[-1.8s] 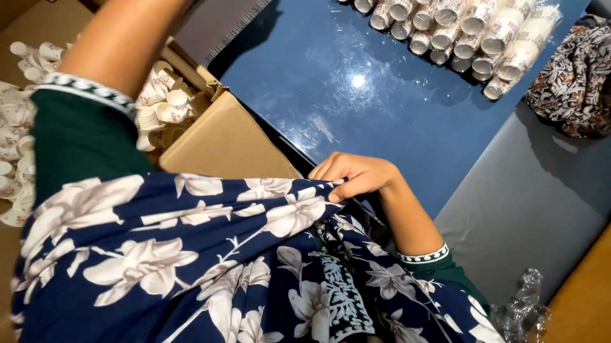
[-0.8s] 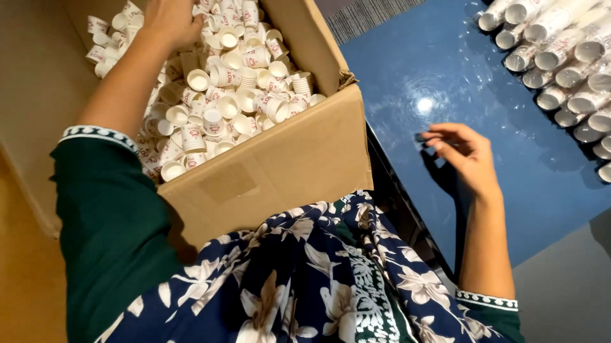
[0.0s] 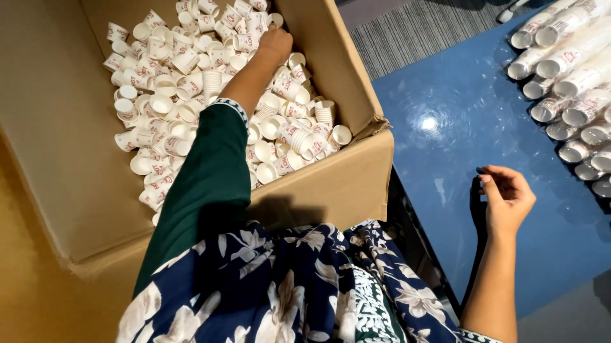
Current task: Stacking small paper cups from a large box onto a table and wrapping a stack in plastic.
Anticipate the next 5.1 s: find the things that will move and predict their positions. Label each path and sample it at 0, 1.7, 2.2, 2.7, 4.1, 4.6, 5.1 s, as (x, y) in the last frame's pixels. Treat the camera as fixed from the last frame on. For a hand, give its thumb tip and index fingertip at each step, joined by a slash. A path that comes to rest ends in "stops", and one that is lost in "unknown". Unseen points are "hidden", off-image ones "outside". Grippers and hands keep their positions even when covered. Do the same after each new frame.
stack of white paper cups: hidden (486, 184) (486, 181) (475, 171) stops
left hand: (283, 47)/(283, 44) (289, 17)/(283, 24) (294, 48)/(284, 39) unknown
right hand: (486, 173)/(492, 167) (466, 179)/(476, 185) (464, 178)/(475, 183) (452, 173)/(510, 156) (453, 169)/(476, 149) (456, 169)/(480, 148) (451, 170)/(522, 142)

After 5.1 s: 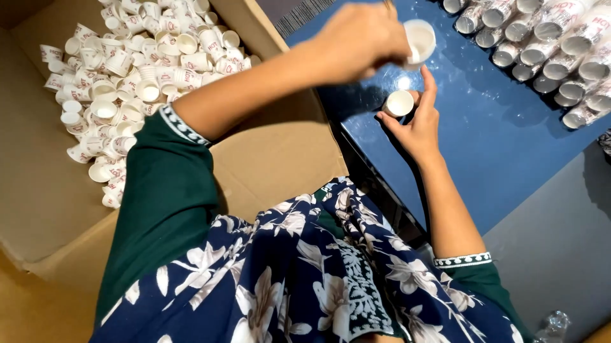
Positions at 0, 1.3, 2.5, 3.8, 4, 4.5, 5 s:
stack of white paper cups: (398, 105) (401, 92) (396, 92) (392, 94) (391, 93) (392, 95) (396, 93)
left hand: (384, 60)/(398, 55) (220, 17)/(211, 8) (218, 11)/(217, 5) unknown
right hand: (380, 114)/(428, 68) (385, 103)/(401, 75) (376, 105)/(411, 60) (375, 109)/(395, 72) (374, 109)/(393, 73) (375, 109)/(394, 72) (376, 109)/(419, 60)

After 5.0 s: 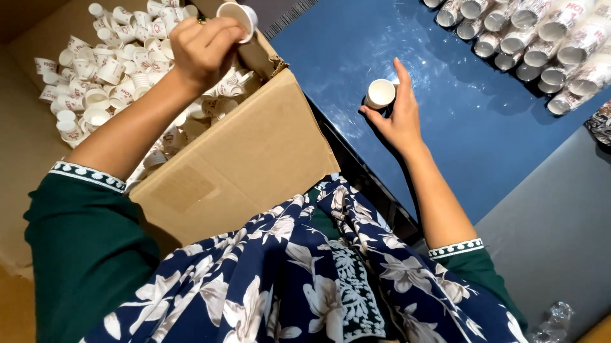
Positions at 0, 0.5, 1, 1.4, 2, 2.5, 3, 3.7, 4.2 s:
small white paper cup: (237, 22) (384, 94) hidden hidden hidden hidden hidden hidden hidden
small white paper cup: hidden hidden hidden hidden (217, 44) outside (395, 61) (390, 85) hidden
left hand: (242, 36)/(241, 36) (364, 106)/(369, 103) (207, 11)/(203, 21) (232, 76)/(227, 66) (218, 58)/(217, 60) outside (365, 79)/(382, 72) (376, 105)/(381, 94) unknown
right hand: (360, 110)/(399, 61) (364, 106)/(412, 61) (366, 103)/(386, 73) (367, 102)/(388, 71) (365, 105)/(383, 73) (366, 105)/(381, 71) (366, 101)/(413, 54) (369, 102)/(409, 58) (369, 101)/(382, 80)

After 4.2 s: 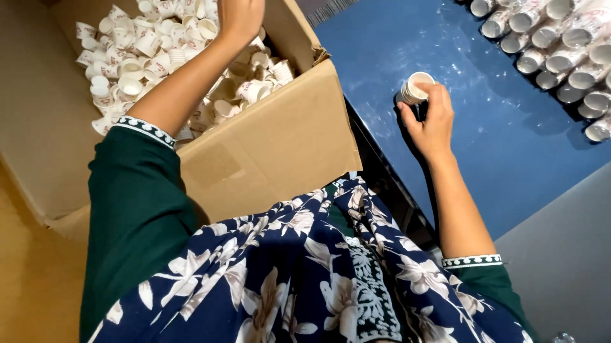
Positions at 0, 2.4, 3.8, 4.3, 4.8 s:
right hand: (403, 104)/(420, 84) (406, 100)/(430, 69) (405, 98)/(467, 65) (404, 101)/(449, 60) (406, 100)/(441, 67)

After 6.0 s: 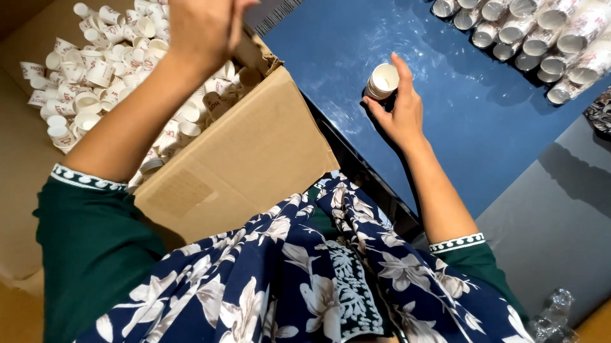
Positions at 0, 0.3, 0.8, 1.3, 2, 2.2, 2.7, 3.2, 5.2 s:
stack of white paper cups: (382, 82) (382, 87) (391, 91) (381, 82) (383, 83) (383, 82) stops
small white paper cup: hidden hidden hidden hidden hidden hidden hidden (226, 74) (319, 20)
left hand: (243, 10)/(236, 6) (382, 77)/(405, 38) (380, 126)/(401, 71) (199, 42)/(195, 27) (216, 70)/(212, 70) (216, 70)/(212, 70) (218, 79)/(216, 78) (220, 90)/(215, 87) (326, 39)/(327, 29)
right hand: (364, 98)/(397, 55) (366, 98)/(414, 57) (368, 98)/(409, 60) (365, 98)/(395, 59) (366, 98)/(395, 62) (365, 98)/(393, 60) (362, 98)/(389, 60) (362, 98)/(390, 60) (362, 101)/(394, 60)

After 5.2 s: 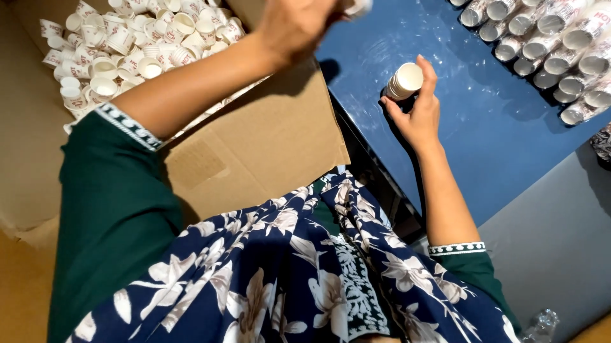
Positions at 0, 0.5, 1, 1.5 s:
small white paper cup: (356, 7) (420, 61) (408, 83) hidden
left hand: (360, 28)/(363, 17) (409, 80)/(411, 74) (410, 92)/(403, 83) unknown
right hand: (384, 98)/(424, 58) (387, 94)/(448, 58) (387, 99)/(425, 59) (386, 94)/(425, 61)

